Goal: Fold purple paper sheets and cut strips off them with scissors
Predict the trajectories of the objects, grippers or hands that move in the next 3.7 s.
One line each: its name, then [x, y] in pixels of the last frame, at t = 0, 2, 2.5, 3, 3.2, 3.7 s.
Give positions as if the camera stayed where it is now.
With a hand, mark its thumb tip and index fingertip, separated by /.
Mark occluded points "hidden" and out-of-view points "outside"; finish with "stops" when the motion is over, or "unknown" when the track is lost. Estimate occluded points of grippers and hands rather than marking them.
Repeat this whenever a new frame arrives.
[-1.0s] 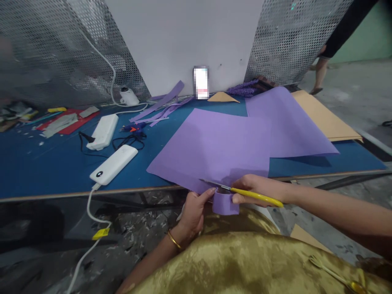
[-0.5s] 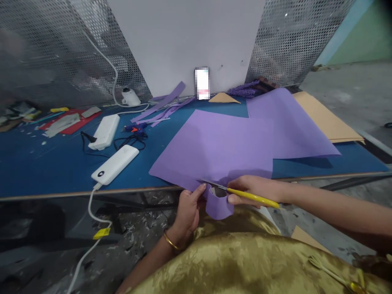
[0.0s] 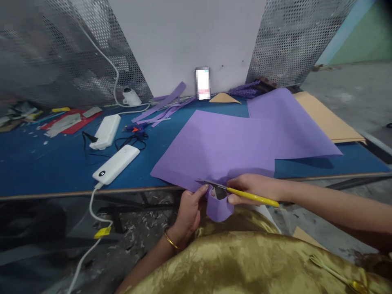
scissors with yellow and red handles: [233, 191] [225, 190] [221, 188] [224, 188] [225, 188] [222, 187]
purple paper strip: [219, 210] hidden [203, 213] [204, 214] [205, 214] [200, 214]
right hand: [222, 204]/[237, 201] [213, 201]/[230, 201] [210, 200]/[226, 200] [213, 200]/[230, 198] [215, 201]/[232, 199] [211, 199]/[229, 198]

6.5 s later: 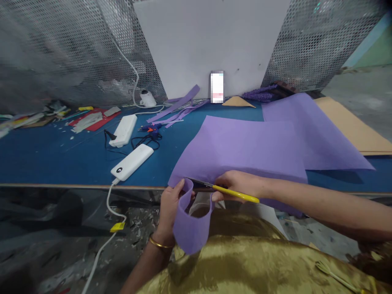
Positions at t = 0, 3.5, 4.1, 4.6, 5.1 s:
scissors with yellow and red handles: [219, 189] [235, 160] [268, 142] [266, 144] [264, 140]
purple paper strip: [191, 234] [200, 174] [221, 142] [169, 88] [173, 109]
left hand: [189, 180]/[189, 187] [181, 154]/[180, 154] [213, 136]/[218, 138] [185, 84]/[186, 88] [192, 91]/[192, 95]
right hand: [205, 203]/[222, 200] [225, 151]/[230, 168] [254, 138]/[253, 139] [254, 137]/[249, 140] [252, 137]/[245, 140]

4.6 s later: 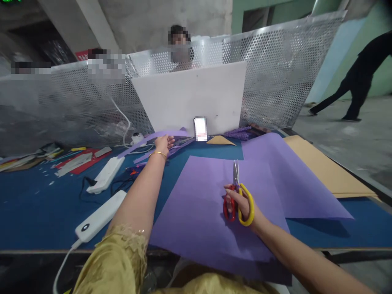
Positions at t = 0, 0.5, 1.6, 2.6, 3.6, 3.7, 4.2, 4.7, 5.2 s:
scissors with yellow and red handles: [238, 194] [237, 191] [277, 165] [285, 168] stops
large purple paper sheet: [220, 204] [220, 204] [220, 204] [186, 189] [207, 184] [207, 187] [203, 191] [206, 185] [204, 185]
purple paper strip: [156, 136] [161, 151] stops
left hand: [171, 132]/[172, 133] [179, 134]/[179, 137] [191, 248]/[190, 268] [179, 174]/[185, 162] [169, 215]/[183, 208] [172, 221]/[183, 213] [178, 233]/[187, 227] [164, 224]/[168, 222] [166, 219]/[158, 228]
right hand: [226, 187]/[226, 186] [226, 185]/[224, 185] [279, 168]/[284, 167] [198, 224]/[202, 193] [260, 211]/[247, 204] [259, 216]/[246, 205] [250, 223]/[240, 218] [262, 212]/[263, 215] [260, 207]/[266, 212]

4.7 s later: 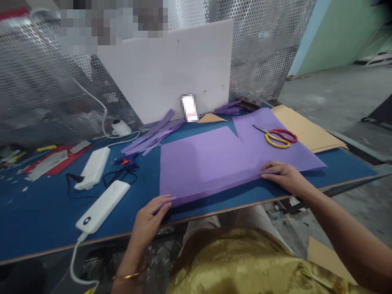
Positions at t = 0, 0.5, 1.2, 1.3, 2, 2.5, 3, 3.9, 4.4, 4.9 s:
left hand: [170, 203]/[174, 202] [171, 199]/[165, 208] [171, 199]/[164, 209] [171, 199]/[164, 207] [198, 219]/[198, 196] [223, 228]/[206, 194] [219, 221]/[211, 192] [229, 218]/[223, 192] [204, 222]/[185, 198] [214, 226]/[208, 196]
right hand: [259, 174]/[259, 177] [256, 172]/[260, 175] [257, 174]/[264, 175] [258, 173]/[262, 171] [255, 185]/[249, 181] [229, 205]/[227, 183] [221, 213]/[218, 190] [237, 201]/[236, 182] [226, 209]/[222, 191] [210, 220]/[210, 195]

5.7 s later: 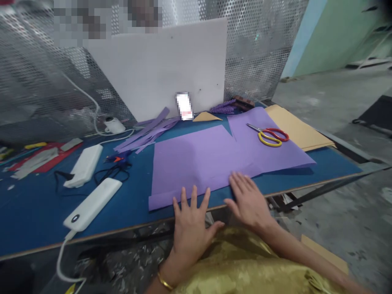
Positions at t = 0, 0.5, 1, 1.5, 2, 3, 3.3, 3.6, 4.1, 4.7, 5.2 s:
left hand: [215, 219]/[208, 190] [201, 220]/[185, 197] [170, 224]/[155, 206] [210, 216]/[204, 192] [180, 224]/[161, 200] [216, 220]/[205, 192] [201, 222]/[185, 196] [174, 225]/[158, 201] [214, 214]/[211, 188] [175, 225]/[158, 200] [173, 224]/[155, 205]
right hand: [224, 199]/[227, 179] [228, 198]/[227, 182] [250, 186]/[253, 171] [200, 214]/[205, 190] [246, 187]/[247, 172] [215, 206]/[216, 186] [243, 190]/[242, 174] [252, 184]/[255, 170] [207, 214]/[210, 188] [249, 190]/[251, 170] [250, 189]/[253, 172]

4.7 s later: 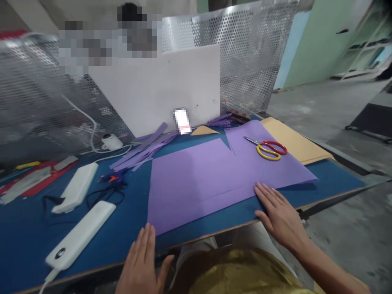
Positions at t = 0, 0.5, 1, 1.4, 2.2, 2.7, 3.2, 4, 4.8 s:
scissors with yellow and red handles: [265, 147] [265, 147] [265, 147] [265, 147] [265, 147] [265, 147] [265, 147] [262, 147] [271, 167]
large purple paper sheet: [196, 180] [197, 180] [196, 181] [196, 179] [196, 180] [198, 178] [198, 180] [154, 131] [182, 180]
left hand: [173, 257]/[155, 227] [171, 255]/[151, 232] [219, 241]/[210, 212] [191, 245]/[177, 216] [220, 245]/[208, 211] [159, 251]/[149, 226] [197, 216]/[195, 208] [122, 134]/[125, 133] [163, 196]/[161, 195]
right hand: [253, 210]/[253, 188] [254, 210]/[256, 189] [212, 228]/[209, 207] [237, 216]/[231, 196] [211, 244]/[208, 211] [261, 204]/[256, 184] [256, 203]/[262, 182] [271, 151]/[270, 150] [256, 165]/[253, 160]

